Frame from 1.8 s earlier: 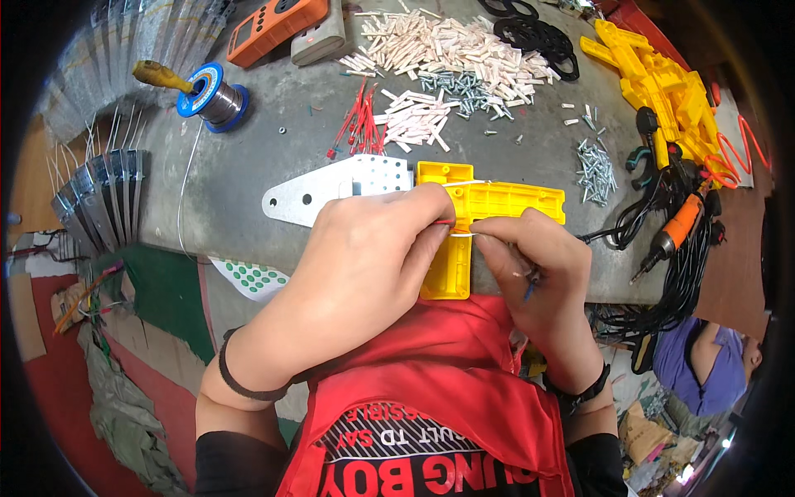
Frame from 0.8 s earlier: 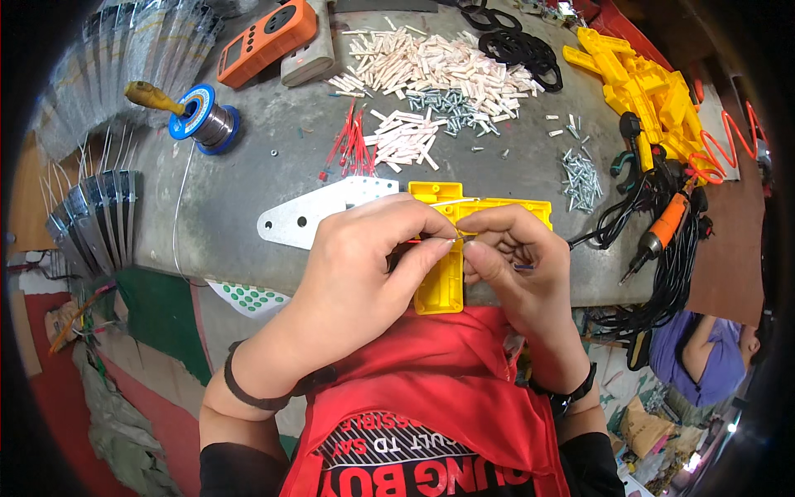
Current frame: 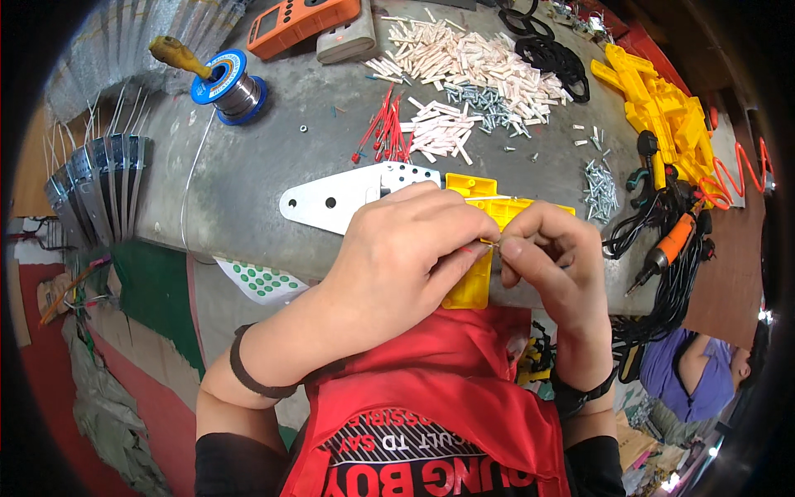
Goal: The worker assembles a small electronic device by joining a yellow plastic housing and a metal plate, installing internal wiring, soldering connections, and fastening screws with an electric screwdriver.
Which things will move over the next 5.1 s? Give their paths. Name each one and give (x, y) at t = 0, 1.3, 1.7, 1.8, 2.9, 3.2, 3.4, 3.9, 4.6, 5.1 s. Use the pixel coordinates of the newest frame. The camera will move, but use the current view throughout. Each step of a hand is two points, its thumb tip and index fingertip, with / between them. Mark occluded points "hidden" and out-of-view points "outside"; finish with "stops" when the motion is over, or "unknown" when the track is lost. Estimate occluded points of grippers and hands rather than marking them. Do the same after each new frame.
yellow housing with metal plate: (470, 201) (470, 201) (470, 201) (470, 201) (480, 229) (475, 238) (467, 239) (459, 248) (463, 275) (456, 278)
black power cord: (627, 231) (624, 234) (626, 232) (623, 230) (641, 225) (641, 225) (641, 225) (640, 231) (622, 225) (622, 214)
left hand: (467, 244)/(480, 228) (453, 254)/(468, 249) (436, 249)/(443, 231) (435, 235)/(436, 221) (469, 208)/(471, 205) (468, 221)/(469, 213) (453, 226)/(453, 217) (454, 232)/(453, 225) (463, 233)/(472, 226) (456, 235)/(469, 226)
right hand: (503, 243)/(506, 248) (483, 266)/(497, 256) (488, 289)/(500, 279) (485, 314)/(497, 279) (512, 220)/(514, 205) (506, 219)/(515, 217) (523, 273)/(521, 260) (487, 235)/(486, 230) (494, 230)/(494, 235) (484, 239)/(482, 243)

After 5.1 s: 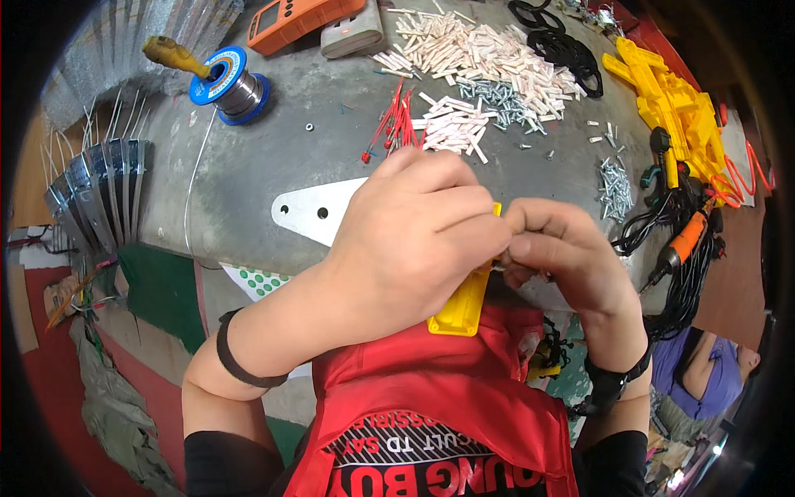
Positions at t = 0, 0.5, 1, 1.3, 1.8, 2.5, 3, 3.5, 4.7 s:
yellow housing with metal plate: (472, 283) (477, 264) (472, 261) (479, 237) (481, 226) (472, 247) stops
black power cord: (643, 224) (651, 234) (647, 231) (643, 235) (637, 240) (630, 246) stops
strand of solder wire: (191, 184) (191, 184) (191, 184) (191, 184) (178, 189) (334, 241) (226, 164) (246, 197) (236, 195)
left hand: (475, 241)/(490, 233) (467, 240)/(482, 232) (465, 239)/(478, 232) (368, 257)/(383, 220) (177, 262)/(172, 243) (300, 249)/(303, 206) (382, 259)/(423, 211) (421, 244)/(455, 230) (452, 231)/(475, 222)
right hand: (503, 246)/(501, 249) (501, 253)/(507, 237) (497, 258)/(507, 245) (580, 245)/(562, 240) (584, 254)/(578, 242) (419, 262)/(432, 238) (567, 6)/outside unknown

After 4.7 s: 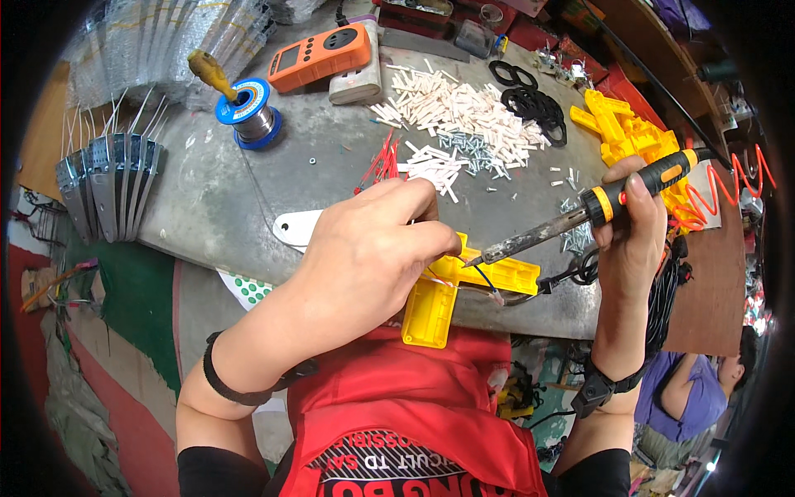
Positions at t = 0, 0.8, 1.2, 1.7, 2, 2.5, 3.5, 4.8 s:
strand of solder wire: (258, 199) (264, 213) (260, 214) (210, 201) (229, 232) stops
black and yellow soldering iron: hidden (592, 236) (591, 232) (596, 226) (625, 211) (543, 26) (459, 61) (459, 61)
left hand: (424, 250)/(444, 242) (395, 273)/(411, 263) (411, 274)/(424, 266) (297, 219)/(300, 205) (419, 292)/(428, 260) (433, 302)/(440, 285) (423, 285)/(435, 274) (426, 278)/(435, 261)

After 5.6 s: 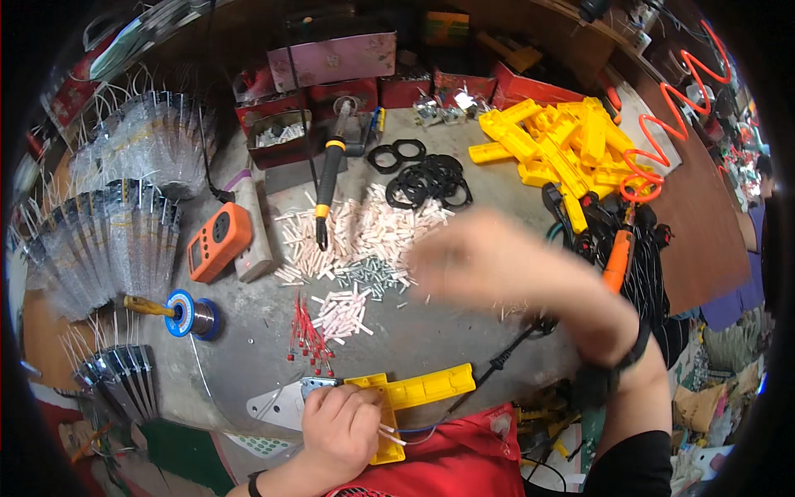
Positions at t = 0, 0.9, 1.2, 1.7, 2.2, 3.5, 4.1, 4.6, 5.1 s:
yellow housing with metal plate: (380, 395) (398, 404) (400, 397) (387, 398) (388, 396) (371, 397) (371, 397) (378, 393) (376, 387)
black power cord: (534, 331) (534, 331) (534, 331) (534, 331) (534, 331) (534, 331) (534, 331) (549, 317) (549, 322)
green-handled screwdriver: hidden (342, 26) (370, 96) (464, 387) hidden hidden (495, 205) (520, 243) (520, 243)
left hand: (379, 418)/(378, 413) (395, 426)/(391, 416) (387, 417)/(382, 410) (370, 397)/(370, 405) (378, 396)/(372, 399) (465, 387)/(466, 372) (421, 463)/(420, 408) (418, 446)/(400, 414) (393, 422)/(400, 390)
right hand: (428, 276)/(426, 255) (324, 37)/(337, 18) unknown

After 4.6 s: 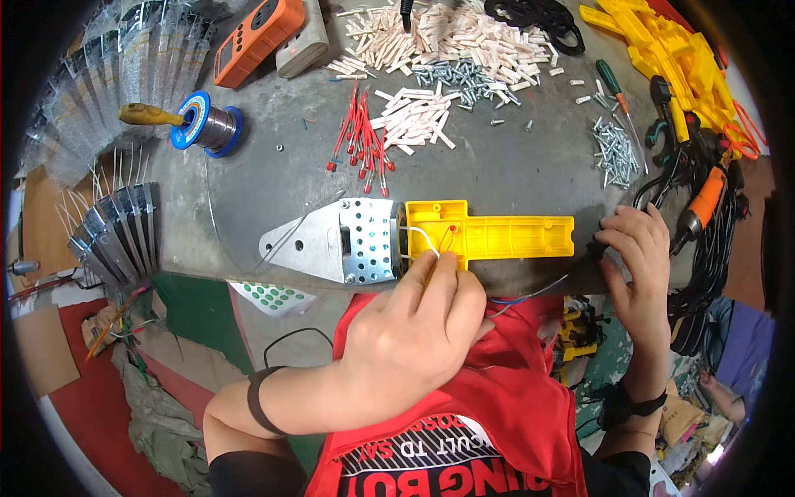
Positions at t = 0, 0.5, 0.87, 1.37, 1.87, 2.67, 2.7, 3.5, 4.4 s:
yellow housing with metal plate: (432, 236) (433, 225) (417, 230) (413, 227) (400, 245) (435, 229) (434, 228) (425, 234) (398, 233)
black power cord: (648, 196) (650, 200) (660, 195) (662, 187) (630, 214) stops
yellow plastic housing cover: hidden hidden hidden hidden (695, 70) (724, 186) (723, 186) (488, 245) (462, 241)
left hand: (469, 321)/(462, 269) (447, 280)/(470, 230) (440, 283)/(499, 239) (443, 283)/(487, 232) (439, 294)/(470, 252) (457, 290)/(504, 240) (455, 291)/(504, 239) (398, 349)/(405, 317) (443, 328)/(457, 296)
right hand: (614, 261)/(610, 235) (600, 250)/(602, 228) (579, 248)/(578, 225) (570, 247)/(576, 227) (672, 77)/(679, 67) (695, 198)/(671, 148) (688, 205)/(662, 151) (509, 250)/(506, 197) (536, 146)/(531, 132)

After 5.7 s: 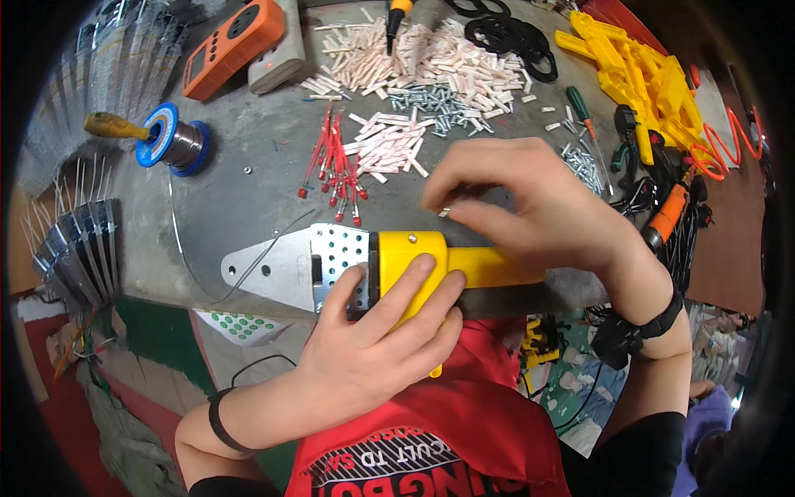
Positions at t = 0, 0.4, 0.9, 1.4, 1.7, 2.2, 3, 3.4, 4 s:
yellow housing with metal plate: (375, 263) (356, 259) (354, 264) (363, 268) (370, 268) (366, 260) (373, 238) (362, 244) (349, 254)
yellow plastic housing cover: (441, 267) (418, 269) (420, 268) (429, 271) (437, 270) (435, 266) (443, 266) (435, 264) (417, 263)
small silver screw: (443, 212) (522, 252) (519, 252) (519, 252) (519, 252) (519, 252) (519, 252) (519, 252) hidden
small silver screw: hidden hidden hidden hidden (485, 131) hidden hidden (462, 339) (512, 275)
left hand: (421, 348)/(440, 321) (418, 363)/(428, 321) (414, 348)/(432, 324) (414, 348)/(436, 323) (417, 348)/(437, 323) (419, 358)/(442, 318) (383, 321)/(456, 291) (387, 350)/(446, 296) (393, 371)/(432, 303)
right hand: (460, 220)/(445, 205) (521, 256)/(512, 235) (516, 117)/(516, 104) (484, 125)/(480, 116) (496, 131)/(490, 125) (498, 146)/(493, 132) (432, 382)/(428, 377) (459, 347)/(453, 335) (512, 283)/(519, 260)

